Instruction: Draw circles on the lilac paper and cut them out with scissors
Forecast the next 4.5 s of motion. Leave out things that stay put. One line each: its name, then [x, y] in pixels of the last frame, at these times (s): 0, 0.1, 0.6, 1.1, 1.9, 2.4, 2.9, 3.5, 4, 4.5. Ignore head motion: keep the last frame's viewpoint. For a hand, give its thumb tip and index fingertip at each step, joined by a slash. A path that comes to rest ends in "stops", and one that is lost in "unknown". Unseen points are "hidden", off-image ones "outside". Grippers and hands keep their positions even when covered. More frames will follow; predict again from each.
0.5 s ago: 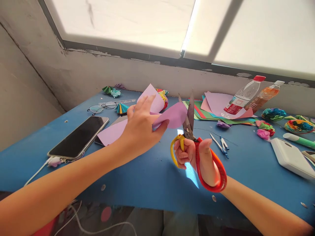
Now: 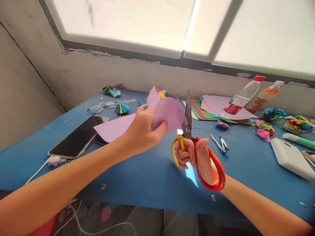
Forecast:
red and yellow handled scissors: hidden [187, 134] [192, 121] [194, 119] [194, 117] [194, 119] [194, 119] [188, 119] [187, 120] [191, 119]
lilac paper sheet: [121, 127] [120, 127] [116, 126] [116, 125] [115, 125] [116, 124] [118, 126] [118, 127] [121, 130] [151, 136]
lilac paper circle: [169, 115] [168, 115] [158, 106] [157, 104] [156, 104] [156, 103] [157, 104] [158, 106] [158, 106] [158, 110]
left hand: [165, 123]/[160, 132] [164, 122]/[160, 131] [161, 115]/[149, 123] [160, 110]/[157, 116] [159, 111]/[157, 116] [160, 112]/[156, 116] [159, 113]/[157, 118] [161, 114]/[158, 119] [161, 114]/[160, 121] [159, 118]/[152, 124]

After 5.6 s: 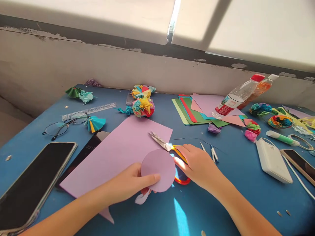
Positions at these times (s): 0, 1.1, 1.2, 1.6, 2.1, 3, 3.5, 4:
lilac paper circle: [158, 170] [182, 123] [181, 125] [178, 122] stops
metal drawing compass: [211, 152] [218, 153] [227, 152] [201, 110] [189, 117] [188, 118] [188, 121] [185, 132]
left hand: [161, 174]/[154, 189] [182, 126]/[178, 127] [184, 125]/[179, 124] [166, 133]/[157, 139] [150, 162]/[142, 171] [147, 166]/[142, 171] [147, 166]/[142, 171] [161, 200]/[151, 168]
right hand: [174, 156]/[175, 152] [221, 158]/[219, 155] [230, 151]/[228, 148] [199, 110]/[202, 114] [187, 111]/[190, 115] [187, 111]/[189, 115] [191, 112]/[192, 116] [180, 162]/[184, 158]

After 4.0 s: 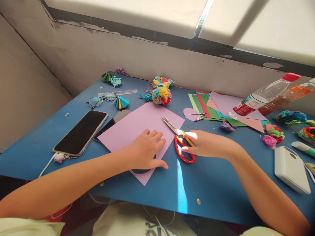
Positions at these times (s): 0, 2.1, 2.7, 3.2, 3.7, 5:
red and yellow handled scissors: [179, 132] [209, 131] [179, 148] [164, 150] [169, 152] [174, 149]
lilac paper sheet: [142, 128] [150, 105] [135, 95] [143, 101] [155, 116] [164, 117]
left hand: [167, 165]/[161, 143] [149, 113]/[150, 133] [149, 111]/[154, 130] [132, 103]/[147, 105] [146, 119]/[154, 117] [159, 136]/[160, 145]
right hand: [188, 143]/[192, 141] [228, 151]/[178, 144] [208, 153]/[169, 168] [176, 145]/[153, 175] [181, 154]/[154, 168] [186, 173]/[158, 156]

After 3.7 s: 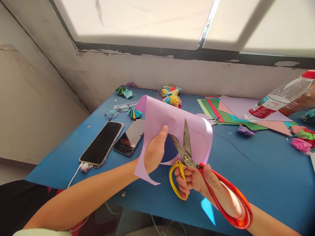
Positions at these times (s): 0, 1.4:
red and yellow handled scissors: [188, 161] [194, 157]
lilac paper sheet: [172, 125] [181, 125]
left hand: [164, 127]/[169, 125] [180, 144]/[181, 153]
right hand: [205, 162]/[176, 177] [213, 183]/[176, 164]

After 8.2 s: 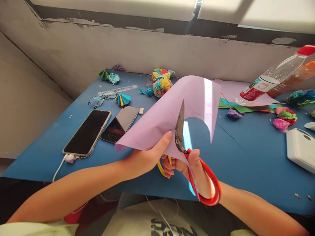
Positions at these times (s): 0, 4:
lilac paper sheet: [170, 115] [160, 114]
right hand: [196, 148]/[162, 161] [201, 149]/[170, 163]

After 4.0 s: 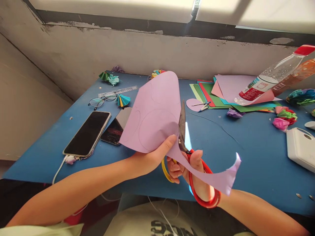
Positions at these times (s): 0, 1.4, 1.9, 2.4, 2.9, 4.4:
red and yellow handled scissors: [184, 147] [182, 141] [185, 138] [184, 139] [184, 139] hidden
lilac paper sheet: [158, 115] [163, 102] [167, 103] [168, 110] [167, 113] [167, 113]
left hand: [178, 135]/[173, 156] [163, 118]/[164, 112] [170, 125]/[168, 120] [171, 127]/[169, 121] [172, 130]/[169, 125] [169, 133]/[169, 128]
right hand: [200, 149]/[170, 163] [204, 155]/[172, 160] [212, 142]/[161, 148] [206, 137]/[162, 148] [216, 139]/[167, 154] unknown

